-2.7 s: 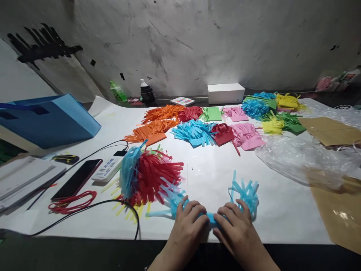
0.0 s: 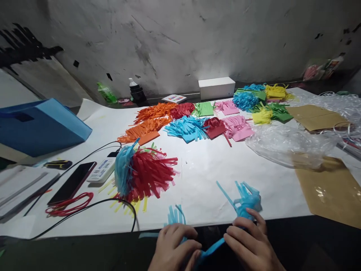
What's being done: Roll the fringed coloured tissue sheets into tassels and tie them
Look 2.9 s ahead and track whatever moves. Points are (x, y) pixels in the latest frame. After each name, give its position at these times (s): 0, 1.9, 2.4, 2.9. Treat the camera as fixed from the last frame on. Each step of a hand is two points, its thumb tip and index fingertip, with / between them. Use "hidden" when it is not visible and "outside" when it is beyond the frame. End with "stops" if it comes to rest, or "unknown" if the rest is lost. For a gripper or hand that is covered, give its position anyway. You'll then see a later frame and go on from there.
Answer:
blue fringed tissue tassel: (213, 248) hidden hidden (239, 197)
left hand: (195, 242)/(203, 243) (277, 146)/(274, 145) (280, 131)/(276, 133) (239, 187)/(235, 185)

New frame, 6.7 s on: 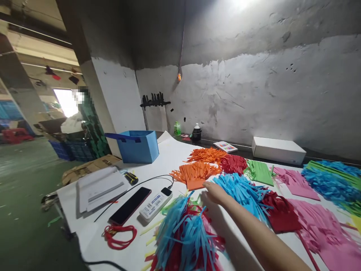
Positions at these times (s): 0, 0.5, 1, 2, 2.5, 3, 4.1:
stack of orange fringed tissue sheets: (195, 175) (198, 168) outside outside outside outside outside
right hand: (201, 194)/(201, 187) (201, 163)/(203, 159) (283, 238)/(274, 238) outside outside outside outside

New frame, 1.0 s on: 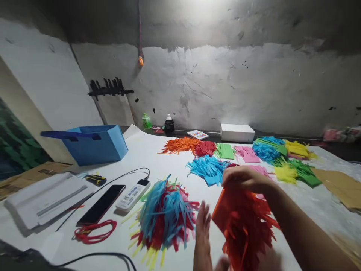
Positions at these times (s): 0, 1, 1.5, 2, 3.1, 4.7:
stack of orange fringed tissue sheets: (243, 220) (246, 258) (250, 258) stops
left hand: (228, 241)/(224, 218) (222, 247)/(244, 244) (223, 247)/(242, 246) (226, 252)/(242, 250) (223, 249)/(242, 244) (228, 256)/(238, 244)
right hand: (227, 182)/(224, 185) (237, 255)/(233, 254) (238, 252)/(236, 264) (240, 260)/(232, 266) outside (239, 265)/(235, 270)

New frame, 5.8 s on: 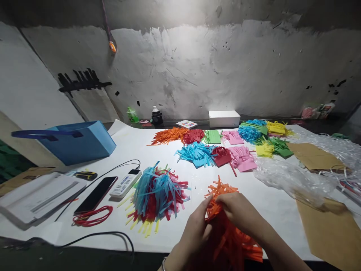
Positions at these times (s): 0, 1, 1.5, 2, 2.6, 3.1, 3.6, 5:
stack of orange fringed tissue sheets: (227, 222) (187, 156) (157, 136) (162, 155) stops
orange fringed tissue sheet: hidden (264, 190) hidden hidden (248, 221) (264, 226) (273, 195) (227, 211)
left hand: (209, 220)/(215, 201) (168, 141)/(167, 141) (153, 124)/(151, 123) (207, 171)/(208, 153) (228, 221)/(223, 204) (226, 203)/(249, 227) (230, 219)/(229, 218) (220, 243)/(221, 222)
right hand: (226, 205)/(219, 211) (281, 183)/(278, 185) unknown

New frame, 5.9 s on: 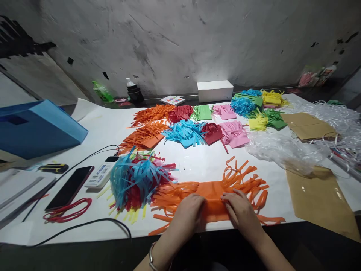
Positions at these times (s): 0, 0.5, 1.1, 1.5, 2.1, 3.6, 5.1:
orange fringed tissue tassel: (213, 197) (211, 190) (197, 192) (209, 191) (205, 196) (210, 195) (211, 194)
left hand: (201, 204)/(206, 207) (198, 185)/(198, 191) (165, 186)/(171, 183) (206, 199)/(208, 202) (194, 199)/(196, 203) (197, 197)/(198, 200) (201, 196)/(203, 198)
right hand: (227, 200)/(222, 200) (224, 185)/(221, 185) (217, 197)/(212, 199) (216, 202)/(210, 200) (217, 190)/(217, 197) (222, 191)/(221, 195) (221, 192)/(220, 198)

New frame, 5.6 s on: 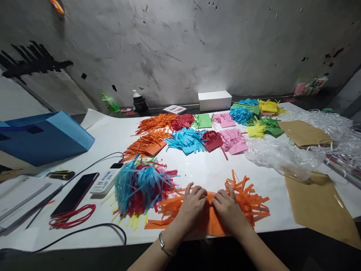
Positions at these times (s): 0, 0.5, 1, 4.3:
orange fringed tissue sheet: (211, 221) (217, 200) (212, 198) (212, 198)
orange fringed tissue tassel: (210, 197) (232, 223) outside (244, 237)
left hand: (208, 200)/(207, 205) (211, 208)/(208, 191) (268, 270)/(276, 268) (243, 232)/(241, 228)

